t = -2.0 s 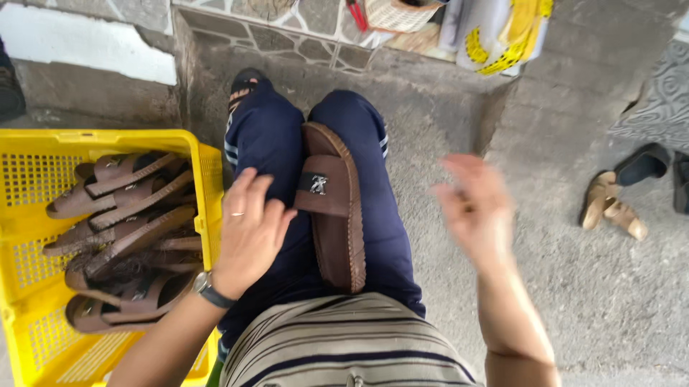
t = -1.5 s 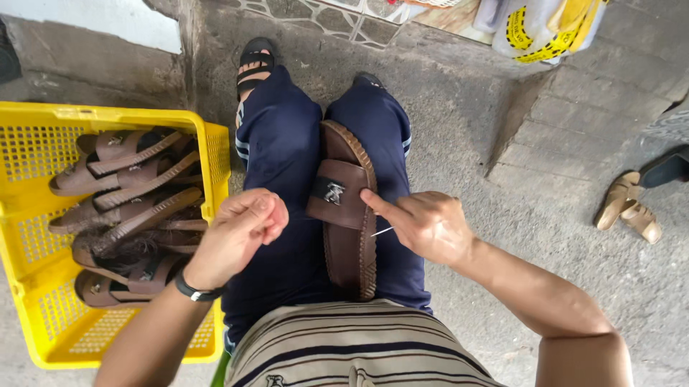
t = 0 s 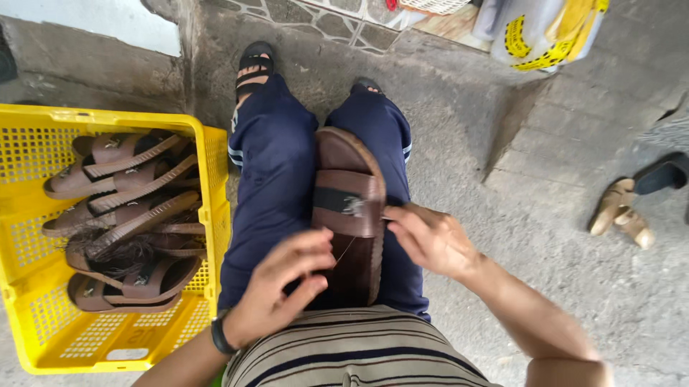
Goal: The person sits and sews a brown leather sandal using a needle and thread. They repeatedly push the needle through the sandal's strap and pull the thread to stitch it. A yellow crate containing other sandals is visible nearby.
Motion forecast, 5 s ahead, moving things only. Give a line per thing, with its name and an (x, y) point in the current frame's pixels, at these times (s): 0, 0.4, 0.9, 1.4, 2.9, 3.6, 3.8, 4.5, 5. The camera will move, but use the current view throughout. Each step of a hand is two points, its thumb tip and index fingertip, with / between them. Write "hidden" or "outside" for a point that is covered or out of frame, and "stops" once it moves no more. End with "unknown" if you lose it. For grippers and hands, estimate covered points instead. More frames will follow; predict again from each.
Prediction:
brown leather slide sandal: (350, 213) (398, 220) (352, 243) (349, 233) (346, 220) stops
wooden-handled sewing awl: (389, 218) (441, 232) (395, 237) (382, 234) (413, 238) (405, 235) (385, 239) (387, 219) (382, 224)
thin dark sewing thread: (344, 250) hidden hidden hidden (327, 250) (318, 250) (333, 241) hidden hidden
left hand: (326, 286)/(331, 265) (380, 294)/(372, 224) (355, 309)/(369, 310) (361, 247)/(358, 262) (310, 266)/(324, 252) (304, 256)/(297, 272) (329, 265)/(341, 280) (368, 260)/(374, 172) (313, 247)/(306, 246)
right hand: (396, 229)/(388, 215) (428, 229)/(428, 220) (400, 242)/(397, 235) (388, 241)/(378, 229) (396, 245)/(395, 244) (388, 230)/(383, 208) (385, 215)/(363, 202) (405, 226)/(379, 217) (380, 237)/(379, 219)

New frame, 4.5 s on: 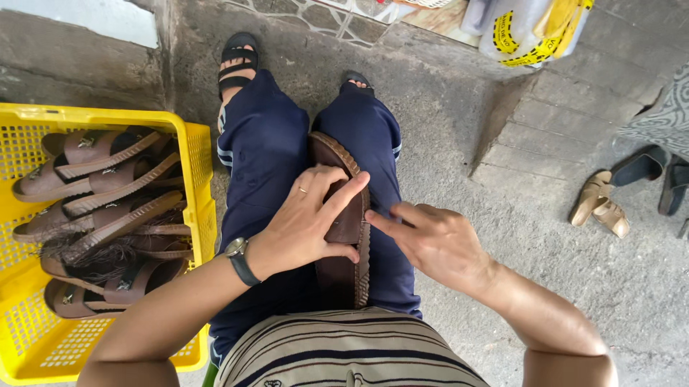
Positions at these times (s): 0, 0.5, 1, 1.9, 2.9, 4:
wooden-handled sewing awl: (379, 220) (374, 226) (373, 227) (392, 230) (385, 233) (377, 215)
left hand: (361, 261)/(366, 174) (305, 251)/(298, 250) (351, 237)/(346, 247) (306, 270)/(316, 250) (252, 204)/(258, 232) (307, 254)/(302, 252)
right hand: (398, 228)/(371, 218) (373, 238)/(371, 220) (380, 233)/(375, 221) (393, 237)/(390, 226) (383, 217)/(362, 201) (379, 230)/(378, 213)

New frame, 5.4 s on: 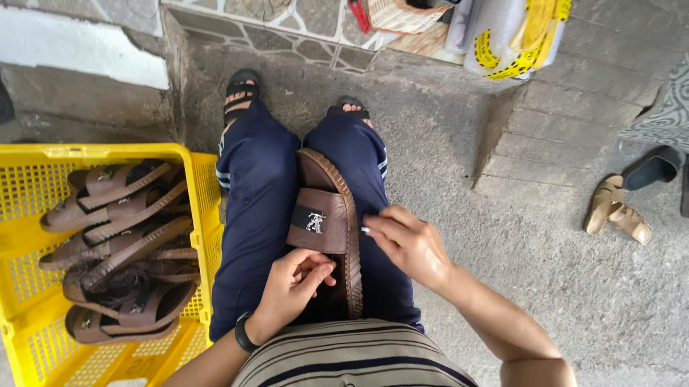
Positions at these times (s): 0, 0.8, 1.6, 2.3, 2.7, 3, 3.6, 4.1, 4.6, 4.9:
wooden-handled sewing awl: (369, 231) (378, 232) (365, 224) (359, 231) (358, 231) (399, 226) (490, 216) (379, 223) (366, 219) (368, 221)
left hand: (331, 267)/(330, 267) (281, 260)/(272, 274) (335, 274)/(332, 193) (315, 294)/(333, 286) (341, 252)/(338, 265) (341, 259)/(336, 259) (246, 265)/(250, 256) (273, 256)/(270, 268) (232, 208)/(221, 196) (344, 262)/(346, 181)
right hand: (372, 236)/(369, 223) (364, 231)/(357, 210) (378, 228)/(357, 218) (362, 232)/(363, 226) (376, 227)/(362, 225) (466, 237)/(405, 226) (490, 221)/(502, 224) (367, 228)/(357, 204) (379, 228)/(358, 207) (390, 220)/(359, 214)

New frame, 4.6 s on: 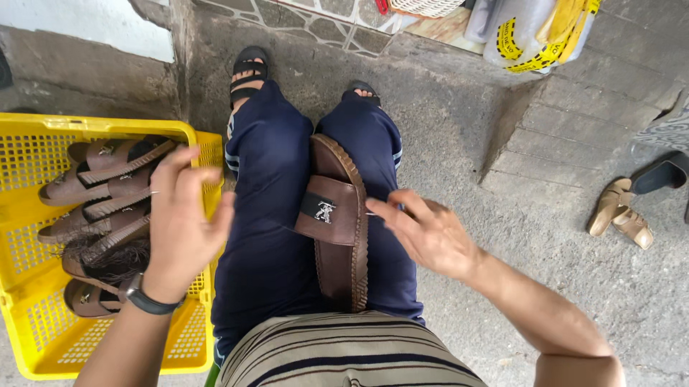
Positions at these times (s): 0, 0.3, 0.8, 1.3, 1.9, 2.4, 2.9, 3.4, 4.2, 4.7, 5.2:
brown leather slide sandal: (337, 220) (344, 224) (343, 218) (364, 219) (374, 215) (335, 221) stops
wooden-handled sewing awl: (377, 214) (378, 216) (367, 213) (415, 220) (433, 216) (368, 221) (372, 223) (395, 227) (434, 232) (393, 221) (372, 230)
left hand: (240, 197)/(229, 184) (351, 257)/(359, 174) (359, 253)/(363, 181) (343, 273)/(323, 212) (347, 265)/(333, 223) (335, 250)/(336, 244) (334, 247)/(335, 251) (324, 260)/(322, 252) (267, 239)/(250, 218) (301, 250)/(280, 252) (260, 266)/(267, 287)
right hand: (389, 224)/(369, 201) (401, 217)/(369, 209) (375, 218)/(369, 215) (411, 223)/(412, 212) (422, 215)/(420, 206) (377, 225)/(373, 217) (404, 233)/(372, 217) (381, 271)/(372, 266) (415, 222)/(412, 198) (376, 240)/(368, 195) (380, 205)/(352, 194)

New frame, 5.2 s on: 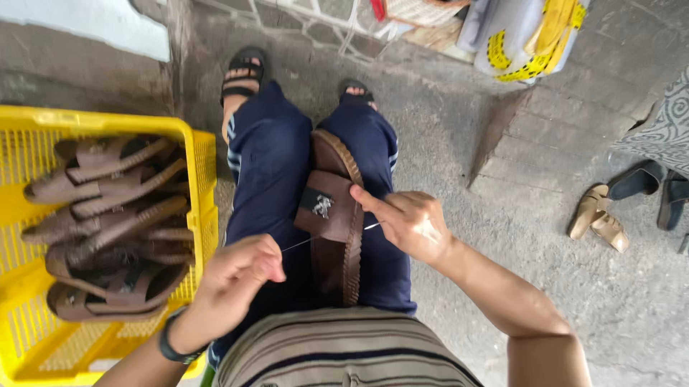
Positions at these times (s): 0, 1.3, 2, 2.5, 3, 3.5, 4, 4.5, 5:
wooden-handled sewing awl: (376, 225) (368, 213) (404, 236) (430, 254) (395, 211) (380, 209) (382, 205) (374, 209) (372, 207)
left hand: (271, 257)/(276, 278) (330, 263)/(335, 255) (343, 250)/(342, 249) (292, 254)/(299, 245) (291, 233)/(275, 243) (239, 191)/(243, 202) (355, 246)/(378, 173) (341, 239)/(338, 182) (330, 252)/(324, 245)
right hand: (383, 201)/(357, 189) (374, 219)/(380, 218) (448, 247)/(410, 231) (427, 223)/(416, 213) (380, 226)/(377, 194) (383, 210)/(364, 187) (404, 210)/(375, 202) (375, 212)/(374, 205) (381, 214)/(376, 205)

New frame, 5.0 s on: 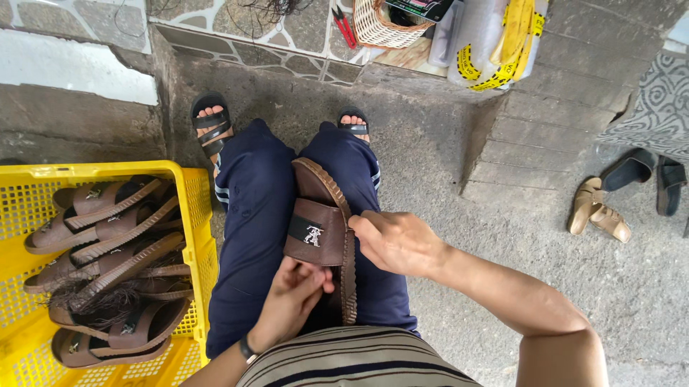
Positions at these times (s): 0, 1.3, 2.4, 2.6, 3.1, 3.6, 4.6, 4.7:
brown leather slide sandal: (323, 239) (323, 235) (322, 234) (322, 236) (323, 233) (322, 240) (327, 250) (330, 252)
wooden-handled sewing awl: (353, 229) hidden (361, 219) (358, 226) (353, 226) (351, 233) (389, 241) (374, 234)
left hand: (319, 276)/(313, 270) (304, 275)/(315, 271) (221, 252)/(216, 253) (310, 277)/(296, 210) (302, 259)/(288, 223) (325, 262)/(316, 254) (302, 246)/(293, 204) (333, 237)/(321, 205)
right hand: (362, 235)/(356, 226) (408, 254)/(401, 253) (359, 232)/(344, 207) (375, 229)/(350, 220) (357, 227)/(352, 224) (355, 237)/(362, 231) (367, 240)/(366, 228) (367, 241)/(365, 215)

